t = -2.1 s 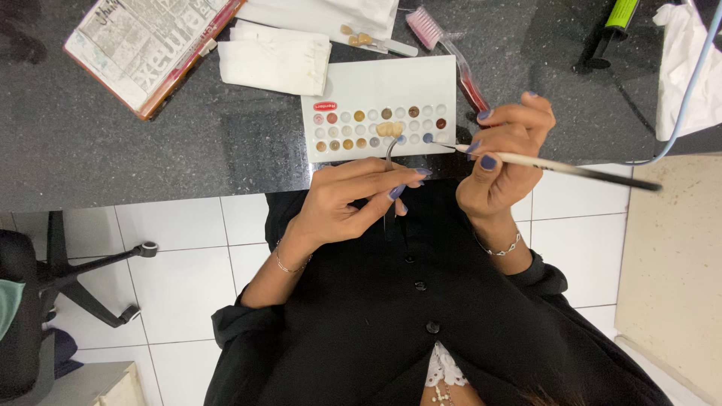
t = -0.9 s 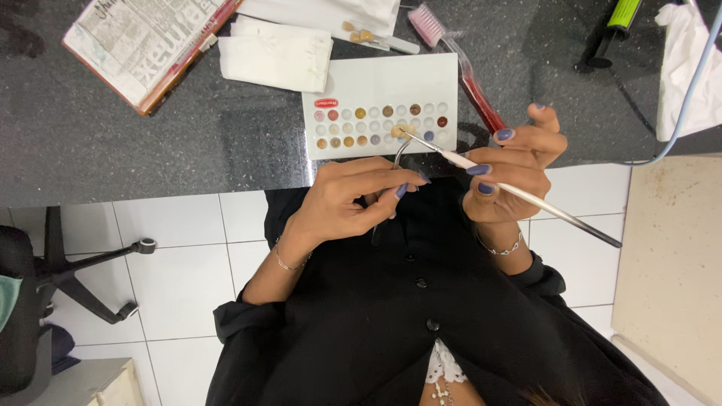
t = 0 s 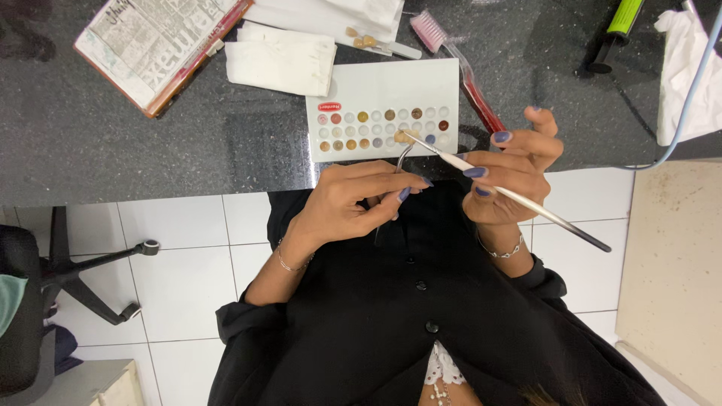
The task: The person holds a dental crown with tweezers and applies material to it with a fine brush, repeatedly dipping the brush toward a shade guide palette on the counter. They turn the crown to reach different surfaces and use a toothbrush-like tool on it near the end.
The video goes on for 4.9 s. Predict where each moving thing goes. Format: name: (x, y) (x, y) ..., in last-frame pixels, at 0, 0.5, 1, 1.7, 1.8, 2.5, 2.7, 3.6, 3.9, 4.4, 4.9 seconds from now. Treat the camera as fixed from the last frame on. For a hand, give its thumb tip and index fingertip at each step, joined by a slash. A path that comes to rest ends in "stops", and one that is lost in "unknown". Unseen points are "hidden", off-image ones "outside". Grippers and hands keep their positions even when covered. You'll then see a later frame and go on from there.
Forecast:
fine white brush with black end: (507, 192) (505, 192) (515, 192) (535, 197) (542, 201) (546, 197) (549, 185) (549, 164) (559, 188) (524, 188) (526, 192)
left hand: (401, 194)/(420, 184) (399, 196)/(421, 184) (398, 197)/(419, 185) (399, 197)/(419, 187) (397, 198)/(419, 187) (399, 199)/(420, 188) (399, 199)/(420, 187) (405, 182)/(422, 164) stops
right hand: (477, 178)/(475, 169) (475, 177)/(472, 170) (487, 178)/(483, 170) (502, 192)/(501, 178) (507, 188)/(507, 175) (510, 191)/(506, 176) (519, 181)/(518, 163) (491, 157)/(487, 145) (513, 175)/(506, 157) (489, 174)/(486, 161) (487, 184)/(483, 167)

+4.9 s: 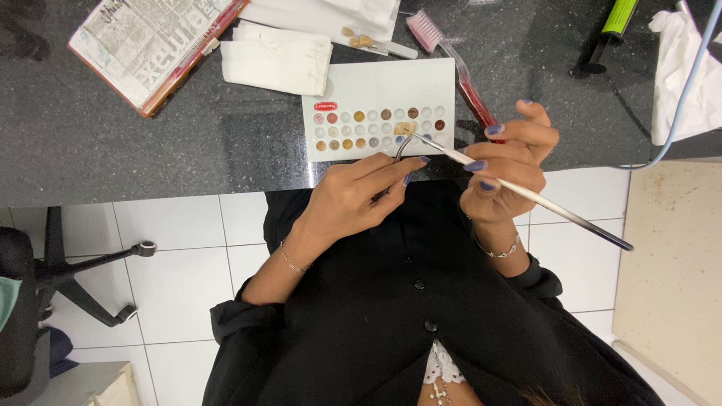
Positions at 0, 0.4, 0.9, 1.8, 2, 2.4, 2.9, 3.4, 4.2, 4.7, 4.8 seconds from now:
fine white brush with black end: (522, 192) (523, 192) (519, 187) (535, 185) (533, 179) (541, 180) (577, 165) (548, 156) stops
curved metal tweezers: (388, 179) (388, 179) (388, 180) (387, 179) (388, 179) (388, 179) (393, 205) (352, 225) (324, 191) stops
beige dental crown: (405, 129) (405, 129) (406, 128) (404, 129) (404, 126) (404, 127) (403, 149) (403, 157) (411, 173) stops
left hand: (401, 181)/(420, 162) (400, 182)/(419, 163) (401, 181)/(419, 163) (400, 182)/(419, 162) (402, 181)/(419, 163) (402, 181)/(420, 163) (371, 208)/(423, 183) (388, 212)/(401, 196) (373, 184)/(392, 177) stops
right hand: (483, 183)/(479, 167) (485, 179)/(479, 165) (485, 179)/(479, 164) (506, 178)/(497, 159) (495, 166)/(486, 153) (487, 158)/(483, 148) (520, 163)/(509, 143) (492, 150)/(480, 140) (485, 145)/(478, 134) (499, 149)/(488, 138) (488, 151)/(476, 145)

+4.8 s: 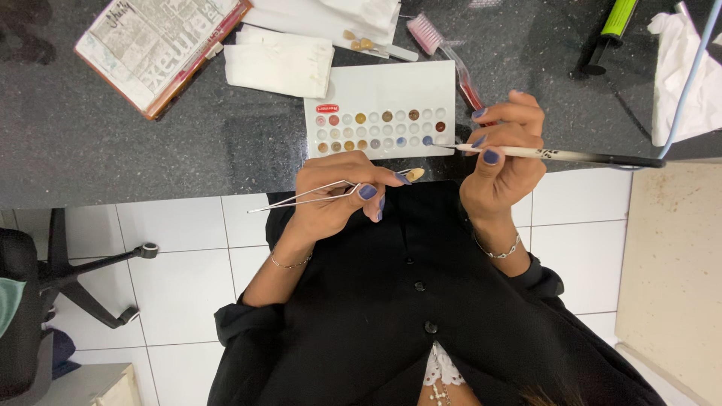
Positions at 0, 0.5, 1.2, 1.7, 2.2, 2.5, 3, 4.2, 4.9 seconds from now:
fine white brush with black end: (549, 155) (541, 171) (560, 166) (518, 207) (522, 217) (521, 215) (527, 217) (534, 219) (531, 221)
curved metal tweezers: (329, 193) (331, 196) (317, 173) (293, 149) (293, 164) (295, 163) (298, 161) (304, 155) (306, 153)
beige dental crown: (415, 174) (416, 176) (403, 163) (382, 176) (382, 190) (385, 190) stops
left hand: (379, 186)/(394, 180) (382, 191)/(395, 181) (362, 160)/(383, 160) (330, 153)/(351, 178) (338, 175)/(358, 194) (340, 176)/(361, 194) (342, 173)/(361, 193) (352, 161)/(367, 194) (353, 157)/(369, 191)
right hand: (489, 152)/(476, 146) (482, 162)/(473, 152) (498, 162)/(492, 146) (500, 217)/(490, 191) (500, 232)/(476, 205) (486, 227)/(476, 199) (503, 227)/(482, 204) (492, 219)/(479, 203) (495, 225)/(472, 205)

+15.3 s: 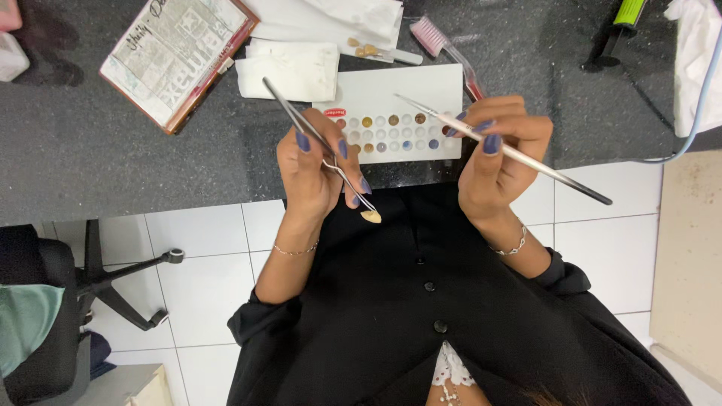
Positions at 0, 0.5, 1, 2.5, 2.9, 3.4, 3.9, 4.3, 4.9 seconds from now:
fine white brush with black end: (503, 149) (492, 157) (484, 165) (483, 163) (484, 163) (490, 150) (490, 146) (494, 158) (489, 160)
curved metal tweezers: (319, 144) (307, 148) (314, 151) (326, 161) (328, 161) (330, 164) (334, 162) (335, 165) (338, 171)
beige dental crown: (371, 217) (364, 217) (374, 214) (387, 208) (392, 208) (395, 209) stops
left hand: (300, 138)/(337, 152) (283, 141)/(324, 154) (301, 145)/(337, 154) (323, 161)/(357, 164) (325, 161)/(360, 163) (332, 163)/(364, 166) (336, 161)/(366, 164) (338, 164)/(369, 165) (341, 171)/(373, 171)
right hand: (490, 140)/(494, 128) (475, 146)/(459, 132) (460, 151)/(447, 144) (458, 148)/(444, 143) (465, 149)/(448, 142) (468, 137)/(464, 131) (466, 135)/(460, 123) (464, 145)/(451, 132) (456, 144)/(447, 132)

